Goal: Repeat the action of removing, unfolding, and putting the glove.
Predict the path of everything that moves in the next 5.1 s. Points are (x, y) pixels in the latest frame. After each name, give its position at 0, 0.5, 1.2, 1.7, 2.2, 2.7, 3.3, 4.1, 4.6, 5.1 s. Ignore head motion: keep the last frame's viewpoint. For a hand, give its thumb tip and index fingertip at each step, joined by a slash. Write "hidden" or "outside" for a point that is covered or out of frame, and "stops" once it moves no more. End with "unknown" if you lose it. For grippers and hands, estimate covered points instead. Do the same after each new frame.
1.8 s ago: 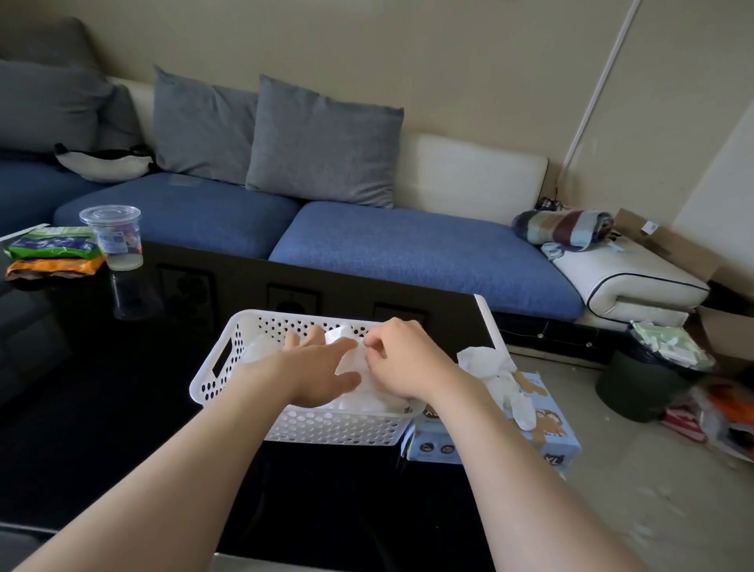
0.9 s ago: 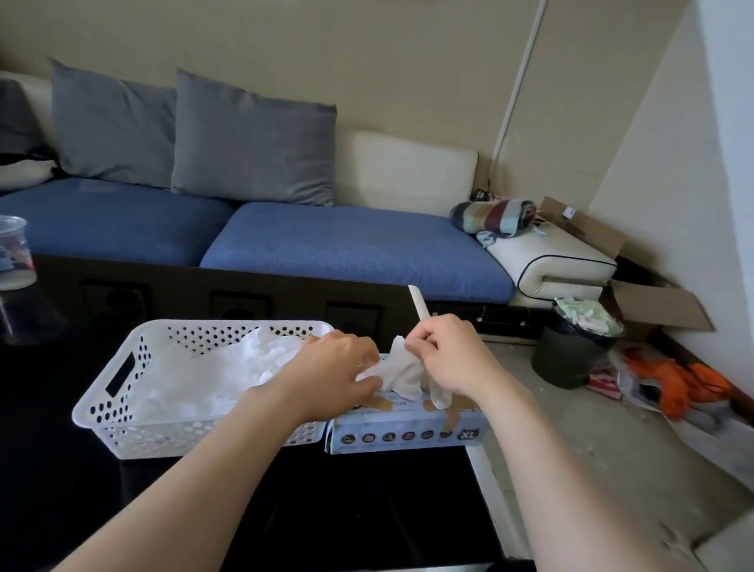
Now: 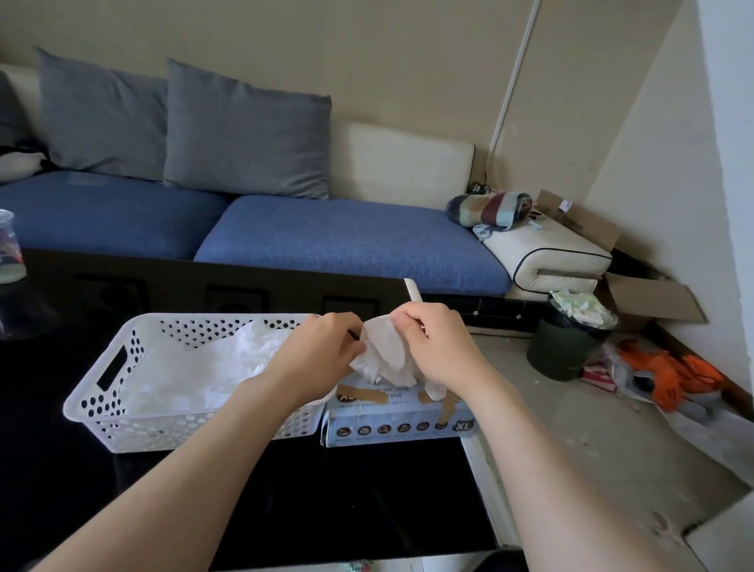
white disposable glove: (384, 349) (411, 294) (380, 317) (310, 345) (300, 363) (251, 350) (198, 365) (231, 363) (235, 368) (243, 363)
left hand: (359, 340)/(362, 342) (361, 357)/(380, 366) (326, 281)/(364, 312) (320, 283)/(319, 283) (272, 283)/(276, 286) (214, 296)/(235, 311) (161, 344)/(156, 349) (263, 378)/(248, 340) (267, 395)/(252, 341) (249, 351)/(249, 338)
right hand: (399, 311)/(388, 327) (456, 269)/(435, 282) (410, 273)/(388, 280) (310, 319)/(317, 335) (340, 329)/(339, 346) (324, 296)/(327, 320) (272, 314)/(285, 298) (291, 340)/(274, 328) (288, 383)/(287, 359) (282, 375)/(284, 353)

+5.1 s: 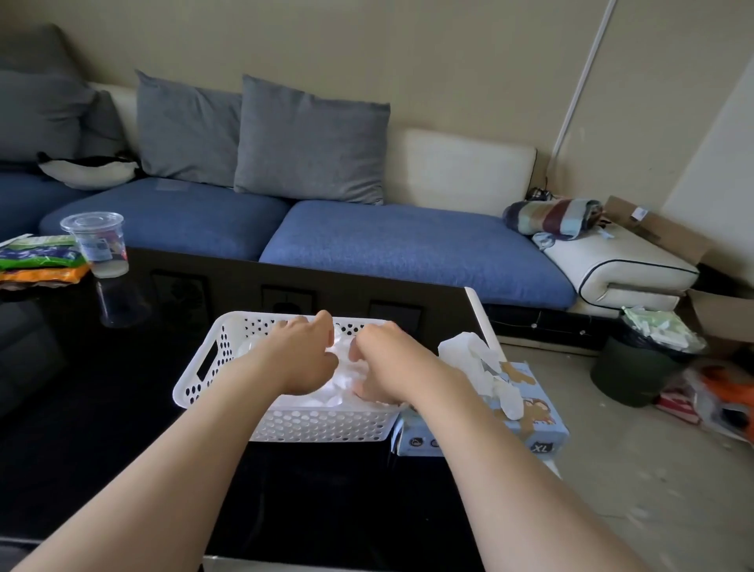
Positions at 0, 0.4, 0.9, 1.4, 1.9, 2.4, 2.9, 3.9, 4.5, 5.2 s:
white disposable glove: (474, 361) (474, 361) (481, 377) (480, 366) (486, 370) (497, 363) (506, 353) (459, 370) (426, 374) (354, 357)
left hand: (327, 353)/(327, 341) (397, 342)/(402, 335) (458, 383)/(448, 366) (446, 337)/(440, 340) (487, 368)/(456, 344) (446, 364)/(447, 347) (471, 347)/(466, 348) (428, 297)/(426, 316) (386, 269)/(388, 308) (295, 288)/(295, 317)
right hand: (358, 379)/(358, 358) (458, 324)/(446, 326) (464, 374)/(470, 371) (478, 326)/(495, 359) (478, 321)/(502, 361) (518, 320)/(527, 341) (526, 296)/(541, 326) (430, 303)/(441, 310) (440, 351)/(443, 354) (382, 321)/(387, 344)

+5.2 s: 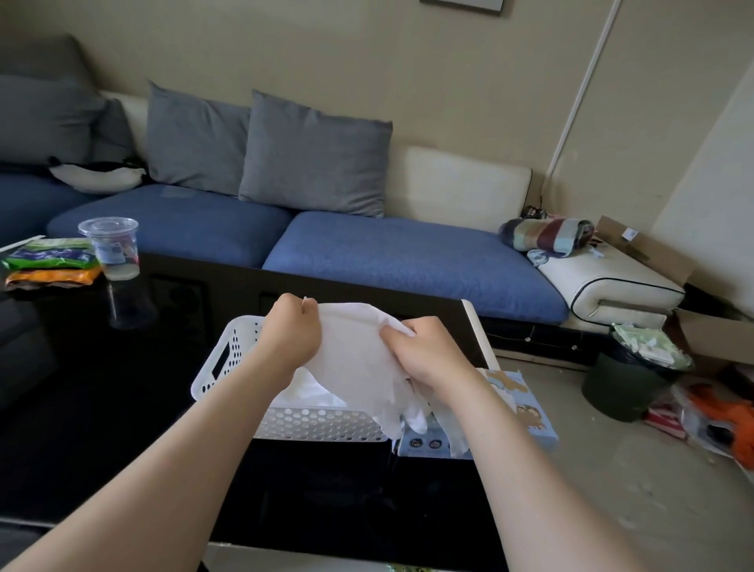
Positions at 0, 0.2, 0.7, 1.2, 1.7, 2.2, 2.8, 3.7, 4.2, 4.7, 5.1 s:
white disposable glove: (360, 361) (345, 363) (316, 368) (323, 371) (331, 366) (372, 353) (372, 353) (372, 353) (372, 353) (372, 353) hidden
white disposable glove: hidden hidden (453, 380) (453, 380) (453, 380) (453, 380) (479, 408) (477, 361) (470, 347) (466, 370) (446, 366)
left hand: (306, 295)/(306, 322) (287, 305)/(289, 324) (254, 337)/(245, 336) (253, 336)/(262, 319) (343, 391)/(335, 349) (350, 358)/(348, 337) (413, 357)/(427, 361) (464, 324)/(460, 327) (422, 294)/(418, 326) (397, 318)/(393, 343) (405, 303)/(383, 336)
right hand: (387, 328)/(391, 349) (376, 325)/(375, 347) (359, 328)/(357, 345) (358, 336)/(362, 328) (338, 376)/(353, 368) (378, 328)/(399, 360) (432, 382)/(457, 366) (459, 319)/(443, 331) (453, 347)/(449, 349) (450, 338)/(457, 363) (444, 318)/(432, 334)

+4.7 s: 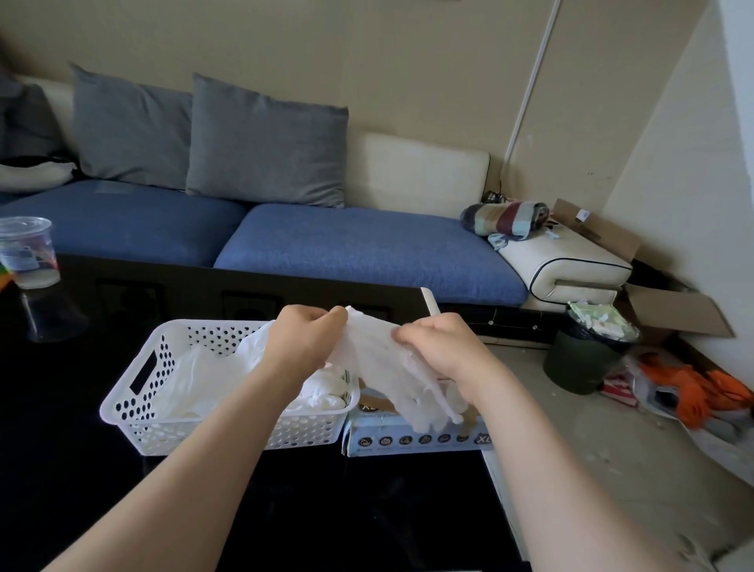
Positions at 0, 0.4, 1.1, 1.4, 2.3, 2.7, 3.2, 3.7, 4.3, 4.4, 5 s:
white disposable glove: (391, 366) (370, 363) (276, 349) (245, 368) (261, 373) (274, 368) stops
left hand: (338, 312)/(336, 338) (344, 295)/(324, 331) (238, 299)/(252, 310) (230, 354)/(207, 353) (274, 368)/(269, 337) (272, 326)/(253, 343) (385, 374)/(365, 362) (406, 419)/(391, 363) (405, 419)/(387, 374) stops
right hand: (395, 329)/(403, 355) (388, 309)/(376, 326) (317, 316)/(322, 321) (291, 308)/(296, 318) (308, 367)/(285, 356) (304, 347)/(297, 345) (449, 367)/(451, 345) (444, 391)/(436, 375) (411, 372)/(404, 387) (421, 356)/(406, 366) (436, 376)/(431, 372)

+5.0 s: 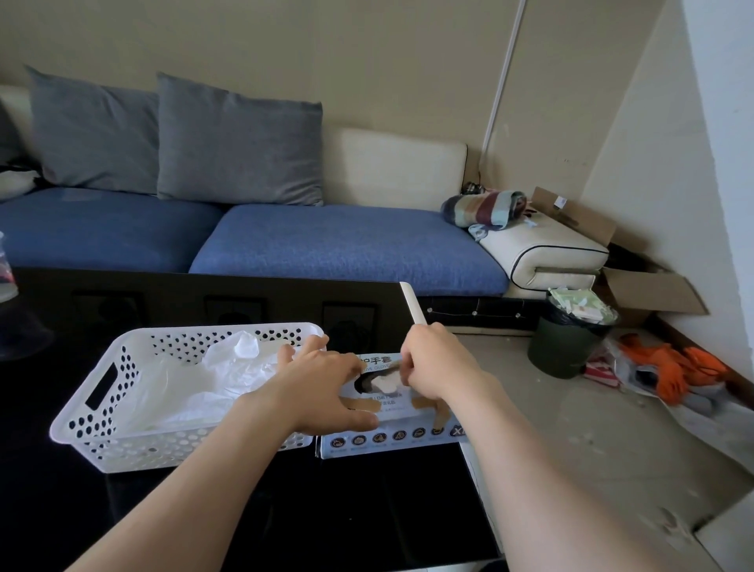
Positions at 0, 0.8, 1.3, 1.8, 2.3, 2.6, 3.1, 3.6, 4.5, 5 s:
white disposable glove: (386, 382) (386, 364) (388, 363) (391, 367) (395, 375) (398, 373) (400, 359) (405, 351) (430, 311) (376, 299)
left hand: (380, 415)/(361, 371) (372, 368)/(357, 370) (378, 392)/(355, 377) (378, 348)/(382, 335) (377, 381)/(378, 383) (376, 396)/(374, 396) (400, 408)/(402, 374) (398, 421)/(396, 392) (415, 406)/(402, 352) (375, 329)/(340, 290)
right hand: (410, 371)/(406, 367) (392, 349)/(391, 353) (395, 319)/(396, 318) (399, 343)/(398, 320) (416, 350)/(405, 323) (430, 320)/(416, 314) (419, 296)/(400, 294) (451, 283)/(439, 275) (504, 282)/(492, 255) (426, 282)/(416, 254)

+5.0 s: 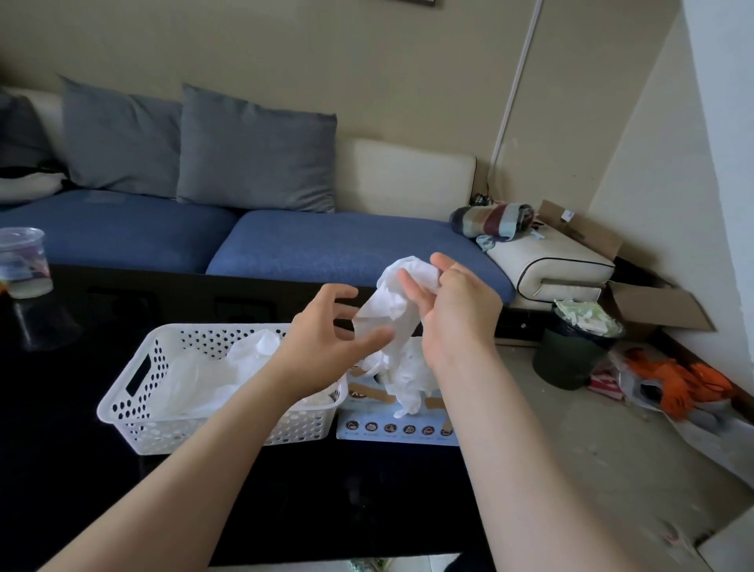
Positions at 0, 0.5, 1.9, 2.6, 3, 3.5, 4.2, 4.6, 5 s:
white disposable glove: (394, 302) (350, 306) (315, 379) (291, 359) (256, 367) (249, 376) (265, 374) (265, 369) (293, 379)
left hand: (393, 329)/(360, 293) (330, 325)/(325, 321) (280, 281)/(288, 313) (230, 307)/(227, 323) (183, 346)/(178, 338) (171, 351)/(163, 332) (260, 387)/(246, 351) (266, 392)/(248, 353) (263, 338)/(254, 341)
right hand: (439, 288)/(432, 262) (388, 285)/(390, 270) (326, 334)/(346, 357) (319, 316)/(329, 336) (279, 314)/(300, 314) (259, 317)/(277, 303) (314, 380)/(274, 362) (280, 377)/(284, 382) (351, 323)/(330, 328)

